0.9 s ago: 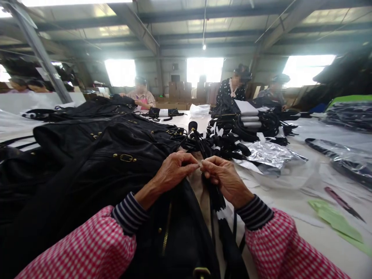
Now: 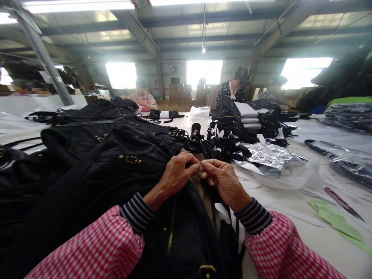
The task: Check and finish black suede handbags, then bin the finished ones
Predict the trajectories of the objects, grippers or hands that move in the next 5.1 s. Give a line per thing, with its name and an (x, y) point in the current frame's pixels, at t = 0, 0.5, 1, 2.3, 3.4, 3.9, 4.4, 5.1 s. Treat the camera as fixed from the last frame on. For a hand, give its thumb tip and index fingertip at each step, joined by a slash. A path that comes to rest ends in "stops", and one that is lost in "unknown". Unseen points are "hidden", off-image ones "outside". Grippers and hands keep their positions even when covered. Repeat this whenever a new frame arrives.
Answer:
black suede handbag: (189, 229) (184, 234) (164, 231) (151, 227) (181, 190) (181, 208) (162, 229) (152, 265)
left hand: (199, 165)/(198, 170) (198, 167)/(198, 172) (193, 223)/(215, 222) (207, 174)/(198, 191) (202, 138)/(196, 141) (191, 133)/(188, 138) (207, 139)/(210, 134) (204, 196)/(211, 204)
right hand: (203, 162)/(201, 166) (200, 164)/(201, 169) (220, 200)/(219, 191) unknown

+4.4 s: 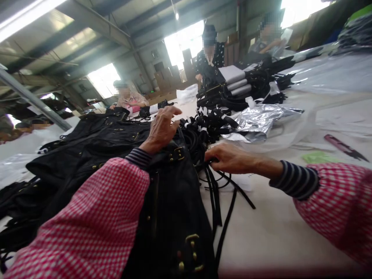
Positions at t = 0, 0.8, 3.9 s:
black suede handbag: (171, 213) outside hidden
black suede handbag: (87, 167) (87, 167) (112, 170)
left hand: (178, 125)/(180, 119) (178, 183)/(186, 189) (78, 182)/(96, 173)
right hand: (216, 164)/(206, 165) outside/(201, 274) unknown

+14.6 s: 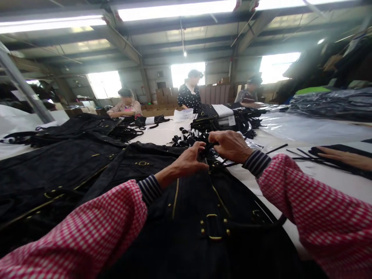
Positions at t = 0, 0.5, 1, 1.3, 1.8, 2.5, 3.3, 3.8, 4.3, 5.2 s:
black suede handbag: (189, 209) (187, 210) (186, 209) (182, 210) (179, 214) (194, 207) (194, 205) (193, 198) (189, 205) (186, 215)
small green tag: hidden hidden hidden hidden hidden hidden hidden hidden (267, 180) (238, 167)
left hand: (207, 167)/(207, 146) (175, 148)/(173, 151) (135, 127)/(144, 137) (131, 154)/(137, 159) (119, 165)/(128, 170) (202, 168)/(208, 171) (192, 179)/(199, 185) (173, 188)/(181, 190) (175, 187)/(183, 188) (181, 191)/(188, 192)
right hand: (217, 145)/(213, 144) (227, 167)/(230, 167) (251, 197)/(247, 200) (222, 176)/(214, 170) (207, 179)/(224, 186) (221, 178)/(217, 179) (212, 192)/(207, 188) (227, 194)/(223, 192) (269, 188)/(271, 192) (233, 164)/(237, 169)

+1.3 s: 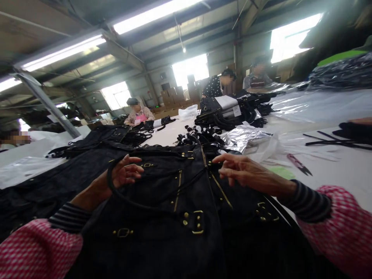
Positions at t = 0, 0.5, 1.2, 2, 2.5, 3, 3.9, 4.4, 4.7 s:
black suede handbag: (186, 205) (180, 208) (196, 202) (195, 200) (194, 194) (192, 200) (188, 209) (180, 210) (177, 207)
small green tag: hidden hidden hidden hidden hidden (275, 171) (236, 161) (205, 169) (191, 173)
left hand: (134, 158)/(141, 161) (127, 168)/(134, 171) (203, 164)/(210, 166) (193, 176)/(200, 181) (176, 185)/(184, 187) (178, 184)/(185, 185) (183, 188)/(189, 188) (179, 183)/(172, 184) (177, 175)/(181, 173)
right hand: (218, 171)/(213, 165) (204, 174)/(224, 180) (221, 173)/(219, 173) (211, 186)/(207, 183) (227, 188)/(223, 186) (278, 179)/(280, 183) (231, 158)/(237, 162) (191, 166)/(190, 169) (191, 170)/(192, 174)

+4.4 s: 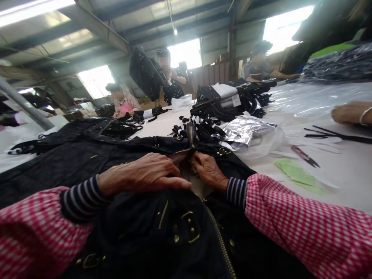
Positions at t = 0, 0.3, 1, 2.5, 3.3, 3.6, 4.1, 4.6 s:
black suede handbag: (183, 213) (178, 208) (181, 206) (180, 208) (183, 209) stops
small green tag: (210, 164) (193, 168) (197, 162) (196, 162) (197, 161) (196, 161) (195, 166) (197, 168)
left hand: (182, 182)/(172, 183) (176, 171)/(181, 169) (184, 165)/(186, 165) (185, 166)/(185, 166) (184, 164)/(183, 167) (187, 185)/(182, 186) (179, 176)/(188, 180) (181, 181)/(184, 187)

